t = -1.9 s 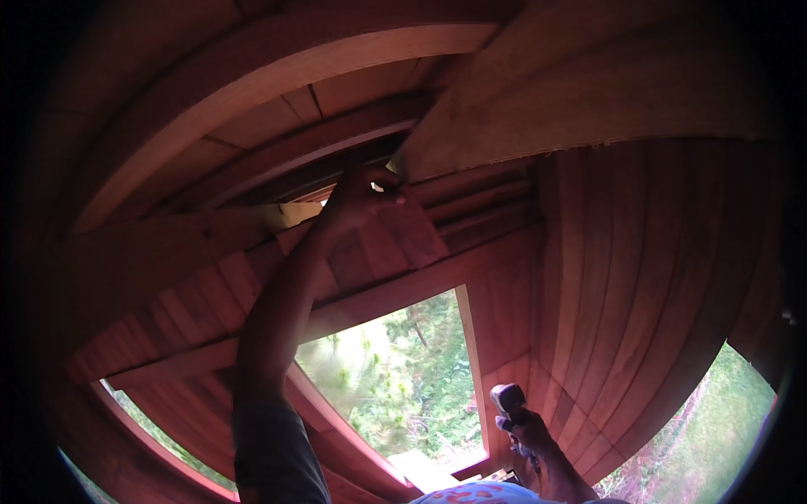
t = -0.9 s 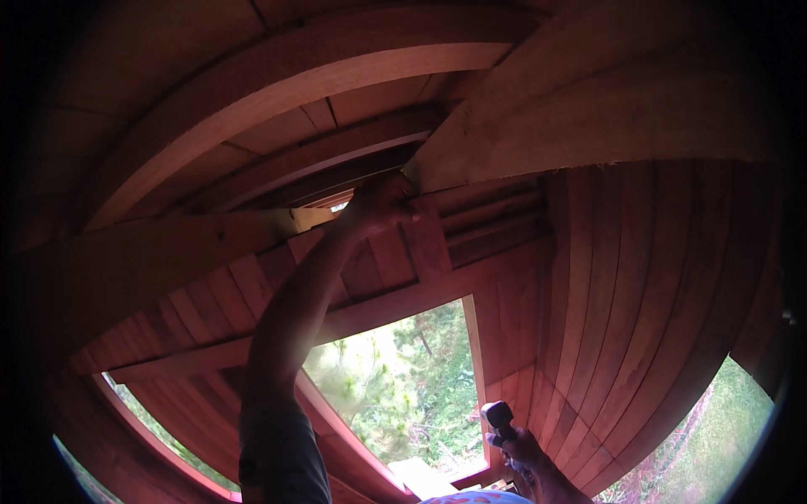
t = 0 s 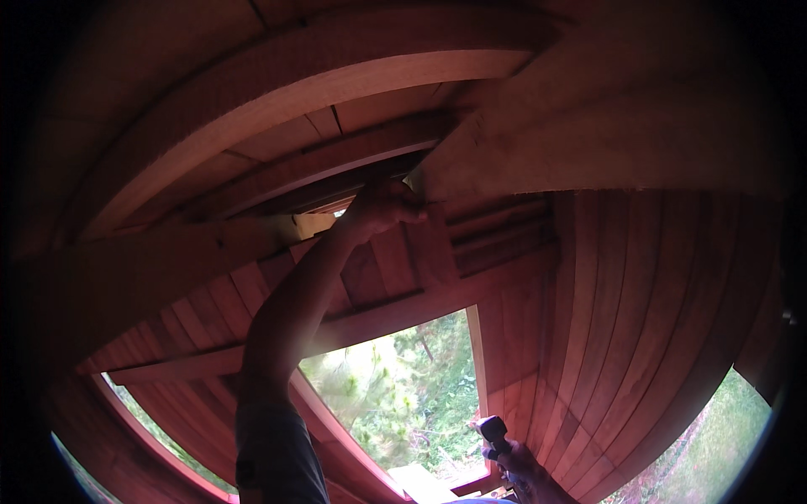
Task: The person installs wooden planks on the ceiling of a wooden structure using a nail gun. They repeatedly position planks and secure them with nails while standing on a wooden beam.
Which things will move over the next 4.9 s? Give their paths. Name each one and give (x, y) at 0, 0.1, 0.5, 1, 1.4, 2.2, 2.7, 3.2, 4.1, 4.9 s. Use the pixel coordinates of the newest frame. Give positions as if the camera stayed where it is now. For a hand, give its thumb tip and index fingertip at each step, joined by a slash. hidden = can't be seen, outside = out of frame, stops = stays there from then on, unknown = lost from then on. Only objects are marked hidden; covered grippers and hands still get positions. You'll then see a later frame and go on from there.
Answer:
pneumatic nail gun: (494, 437) (494, 438) (493, 440) (495, 438) (495, 442) (496, 446) (518, 410) (539, 362) (498, 251) (489, 239)
right hand: (485, 452)/(491, 456) (485, 452)/(490, 456) (485, 454)/(490, 457) (486, 454)/(493, 457) (485, 455)/(493, 460) (486, 459)/(493, 462) (505, 425)/(509, 428) (529, 388)/(531, 393) (484, 270)/(496, 293) (476, 262)/(482, 256)

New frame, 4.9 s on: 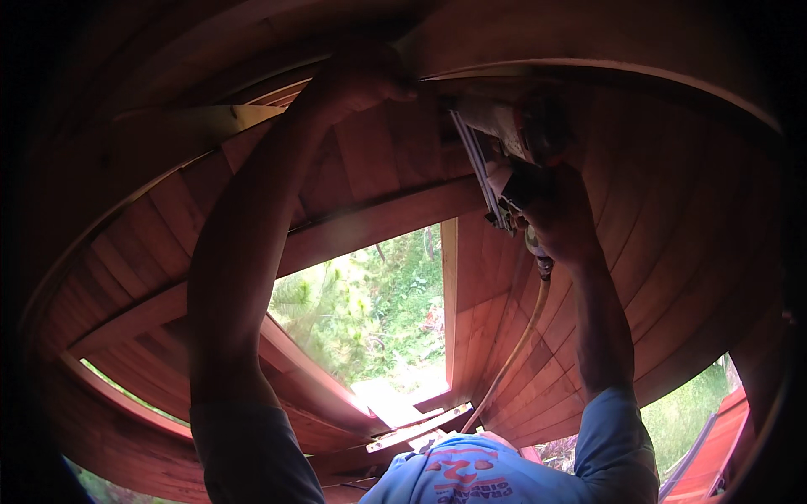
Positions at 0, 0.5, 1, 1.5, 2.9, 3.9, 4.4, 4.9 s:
pneumatic nail gun: (507, 149) (499, 141) (497, 142) (510, 158) (475, 138) (523, 205) (511, 201) (503, 198)
left hand: (409, 98)/(403, 86) (409, 94)/(402, 83) (409, 92)/(400, 77) (403, 85)/(391, 83) (400, 80)/(395, 78) (401, 78)/(388, 78) (398, 79)/(385, 71) (402, 77)/(391, 72)
right hand: (490, 178)/(490, 168) (483, 164)/(489, 168) (476, 164)/(482, 165) (491, 181)/(498, 187) (451, 165)/(461, 169) (501, 229)/(501, 223) (488, 231)/(494, 234) (481, 225)/(485, 221)

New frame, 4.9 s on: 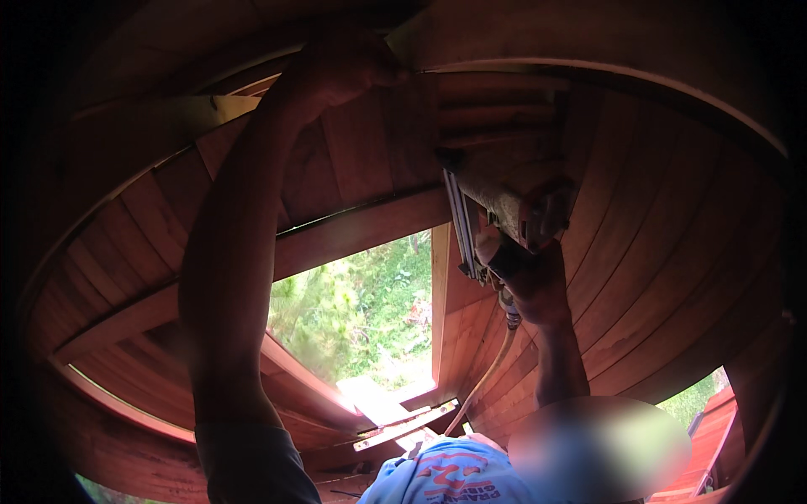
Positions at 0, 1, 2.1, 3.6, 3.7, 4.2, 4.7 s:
pneumatic nail gun: (507, 214) (483, 221) (481, 315) (453, 440) (451, 438) (448, 428) (435, 435)
left hand: (406, 79)/(393, 73) (404, 78)/(392, 72) (403, 81)/(391, 71) (441, 497)/(433, 502) (438, 492)/(430, 497) outside (440, 494)/(435, 497)
right hand: (483, 243)/(486, 237) (455, 255)/(458, 229) (465, 350)/(476, 320) (471, 444)/(465, 442) (469, 444)/(465, 441) (463, 434)/(461, 427) (450, 433)/(444, 425)

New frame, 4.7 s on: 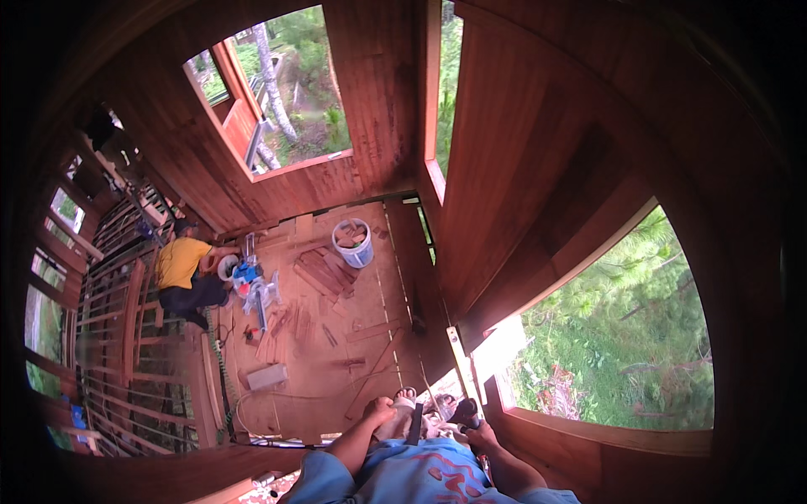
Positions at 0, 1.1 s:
pneumatic nail gun: (465, 416) (434, 397)
left hand: (394, 410)/(390, 403) (387, 438)/(381, 439)
right hand: (465, 431)/(474, 425) (444, 413)/(447, 386)

